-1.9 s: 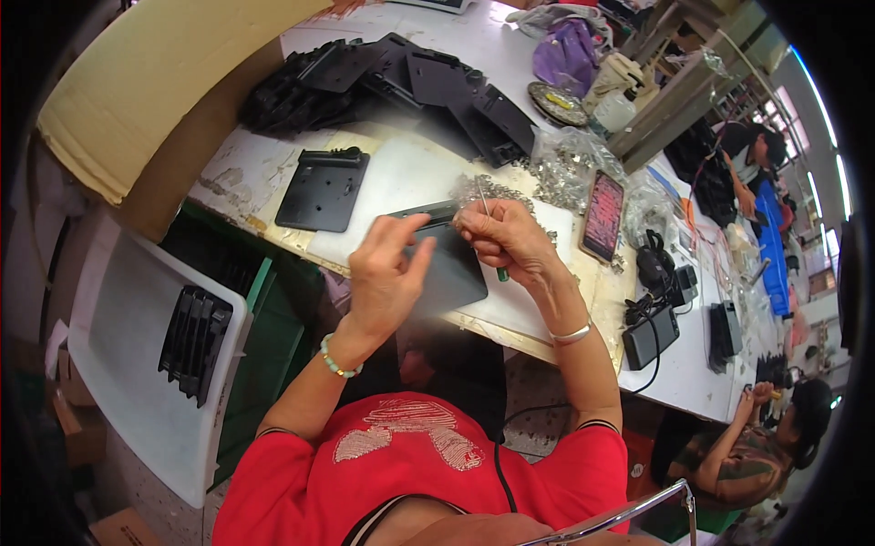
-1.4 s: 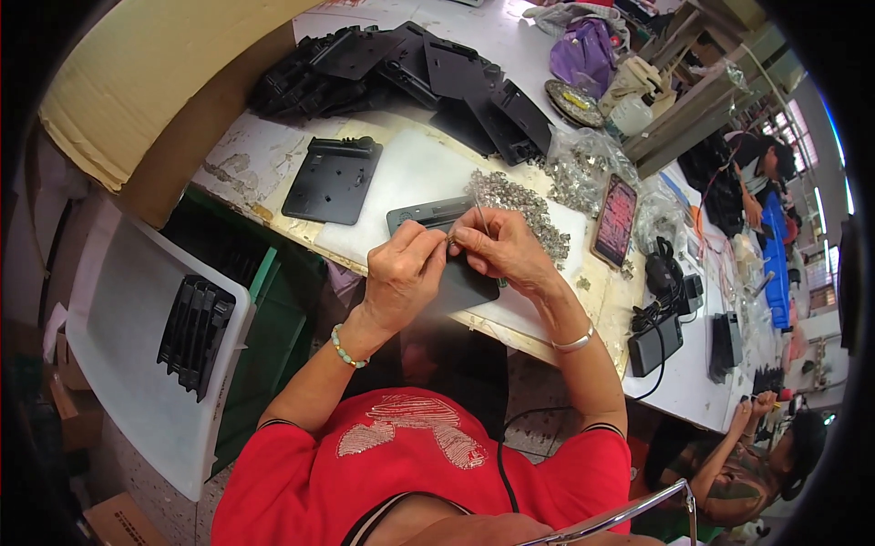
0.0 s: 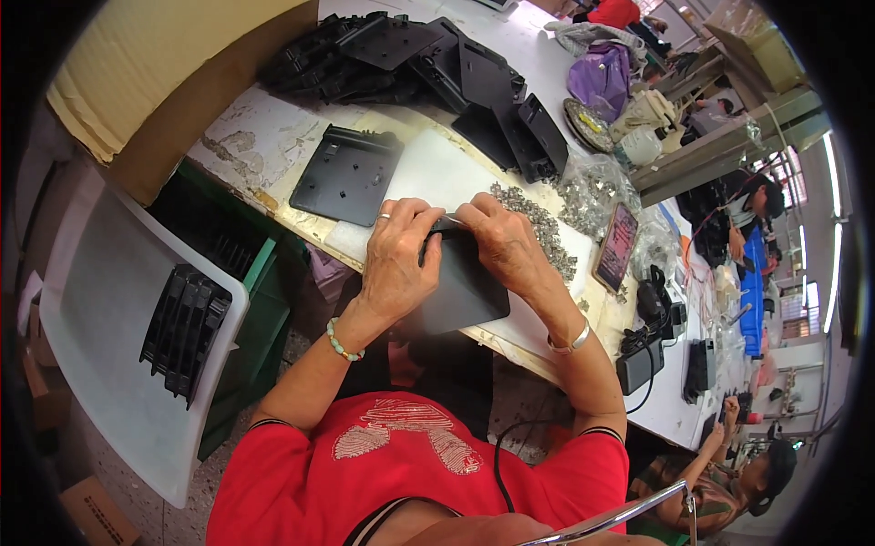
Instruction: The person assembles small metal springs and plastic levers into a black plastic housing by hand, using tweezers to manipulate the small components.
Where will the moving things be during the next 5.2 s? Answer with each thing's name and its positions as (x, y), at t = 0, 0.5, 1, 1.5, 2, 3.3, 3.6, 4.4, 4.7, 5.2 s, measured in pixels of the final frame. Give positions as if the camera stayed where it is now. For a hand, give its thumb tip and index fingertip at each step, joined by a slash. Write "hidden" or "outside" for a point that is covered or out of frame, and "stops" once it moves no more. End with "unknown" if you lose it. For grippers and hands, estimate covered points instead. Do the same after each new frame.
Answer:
thin green-handled metal tool: (473, 228) (476, 214) (478, 222) (482, 214) (467, 213) (475, 235) (508, 249) (488, 244) stops
right hand: (474, 232)/(464, 224) (467, 225)/(468, 218) (465, 227)/(464, 217) (463, 220)/(468, 217) (448, 220)/(456, 213) (469, 235)/(461, 225) (500, 262)/(483, 235) (496, 260)/(470, 237) stops

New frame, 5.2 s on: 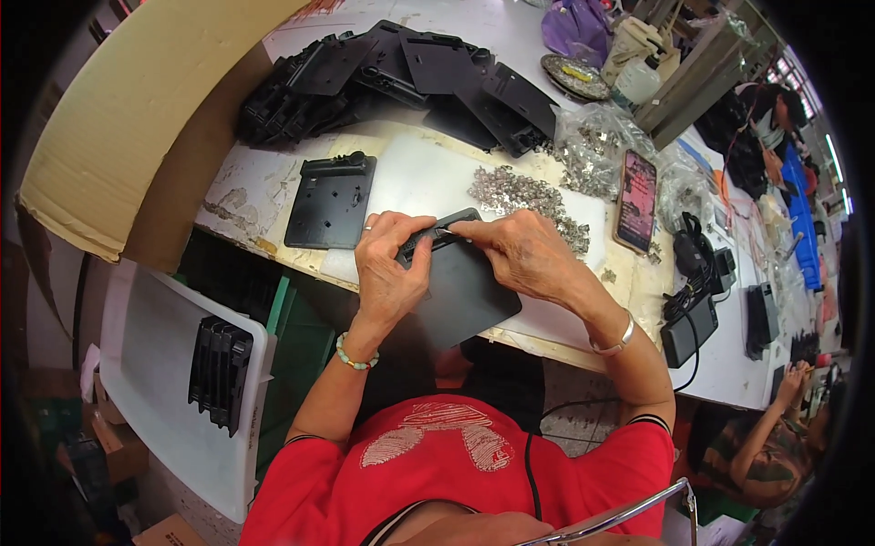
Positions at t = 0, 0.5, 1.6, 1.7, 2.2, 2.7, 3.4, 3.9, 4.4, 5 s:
thin green-handled metal tool: (476, 235) (473, 235) (475, 235) (476, 235) (477, 231) (466, 228) (453, 225) (478, 205) (438, 218) (474, 194)
right hand: (488, 247)/(457, 230) (483, 249)/(453, 232) (488, 250)/(457, 232) (489, 247)/(457, 232) (489, 237)/(457, 225) (476, 233)/(456, 232) (465, 228)/(442, 224) (476, 221)/(478, 211) (431, 234)/(442, 227) (465, 211)/(470, 213)

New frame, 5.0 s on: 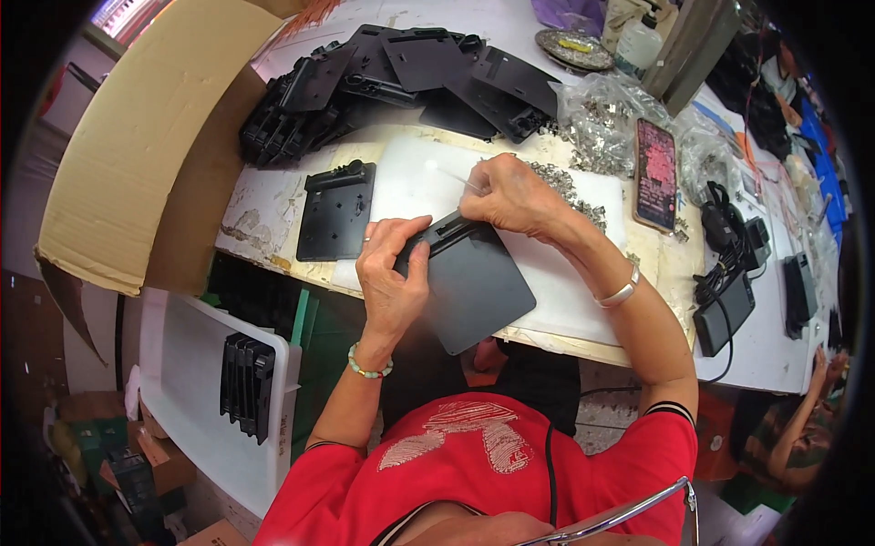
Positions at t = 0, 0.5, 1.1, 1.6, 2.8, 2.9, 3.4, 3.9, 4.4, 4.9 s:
thin green-handled metal tool: (476, 188) (454, 213) (455, 215) (453, 218) (454, 226) (455, 223) (468, 212) (486, 224) (478, 230) (477, 230)
left hand: (421, 247)/(425, 223) (421, 249)/(422, 225) (426, 249)/(425, 234) (427, 248)/(427, 239) (429, 248)/(427, 243) (429, 247)/(427, 242) (428, 245)/(425, 235) stops
right hand: (468, 207)/(476, 208) (450, 228)/(459, 225) (451, 231)/(462, 228) (454, 231)/(467, 229) (456, 233)/(466, 231) (456, 230)/(467, 228) (448, 229)/(464, 224) (491, 234)/(471, 223) (490, 236)/(484, 234) (491, 235)/(491, 235)

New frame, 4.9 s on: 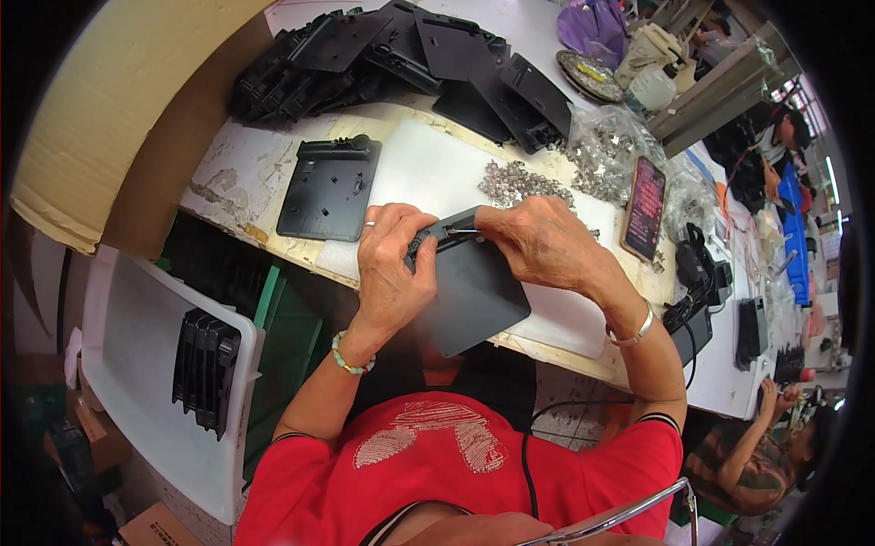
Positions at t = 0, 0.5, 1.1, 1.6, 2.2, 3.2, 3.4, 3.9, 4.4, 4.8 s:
thin green-handled metal tool: (483, 232) (482, 233) (475, 238) (517, 214) (544, 212) (564, 231) (569, 231) (548, 232) (538, 236) (535, 244)
small metal spring clip: hidden hidden hidden hidden hidden (534, 244) (534, 244) (510, 231) (497, 231) (496, 239)
left hand: (425, 242)/(430, 224) (426, 243)/(431, 224) (426, 243)/(433, 224) (428, 238)/(430, 222) (429, 238)/(431, 222) (422, 234)/(423, 218) (421, 234)/(421, 218) (427, 233)/(426, 215) (488, 246)/(486, 235) (480, 243)/(484, 241)
right hand: (497, 240)/(496, 239) (505, 245)/(493, 234) (481, 249)/(484, 243) (513, 234)/(513, 226) (537, 217)/(542, 211) (545, 235)/(546, 224) (547, 236)/(549, 224) (514, 232)/(513, 238) (504, 232)/(504, 232) (503, 242)/(508, 236)

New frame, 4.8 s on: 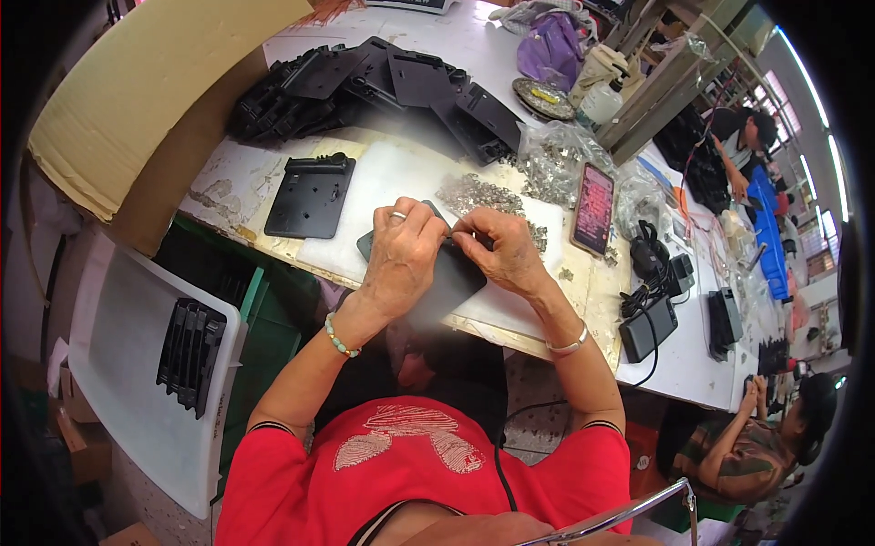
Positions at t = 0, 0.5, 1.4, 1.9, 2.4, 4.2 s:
thin green-handled metal tool: (485, 239) (476, 223) (470, 222) (468, 222) hidden (467, 227)
left hand: (436, 239)/(439, 236) (398, 233)/(396, 222) (397, 236)/(392, 219) unknown
right hand: (457, 239)/(462, 234) (462, 223)/(469, 228) (450, 215)/(459, 218) (449, 215)/(459, 217) (446, 215)/(455, 213) (466, 229)/(452, 217)

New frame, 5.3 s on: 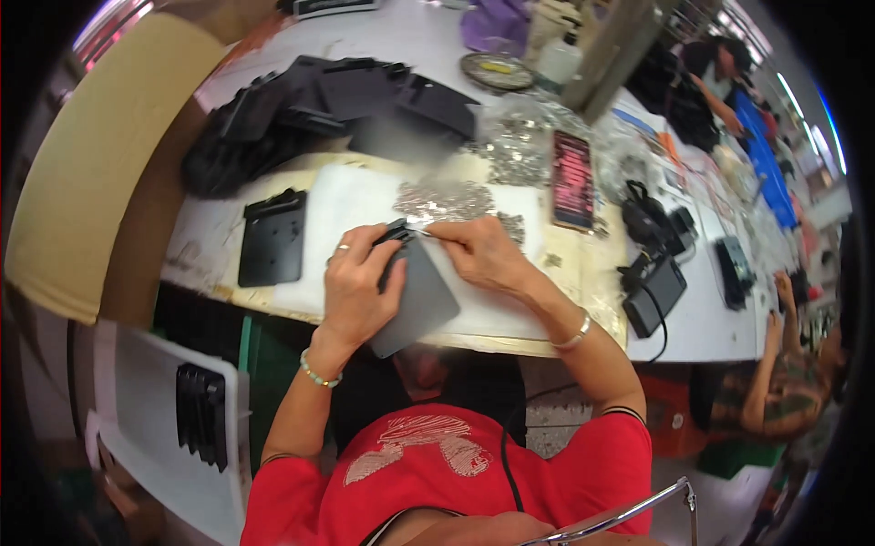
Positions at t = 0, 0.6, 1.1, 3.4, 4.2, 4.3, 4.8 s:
black plastic housing plate: (407, 291) (399, 292) (393, 289) (382, 274) stops
thin green-handled metal tool: (440, 236) (436, 241) (444, 235) (375, 264) (377, 265) (369, 264) (369, 266)
left hand: (396, 264)/(394, 247) (388, 259)/(384, 236) (372, 240)/(369, 223) (347, 272)/(346, 261) stops
right hand: (440, 241)/(421, 231) (447, 247)/(427, 241) (447, 238)/(427, 226) (374, 268)/(365, 262) (378, 268)/(374, 263) (375, 275)/(374, 268) (367, 265)/(372, 269)

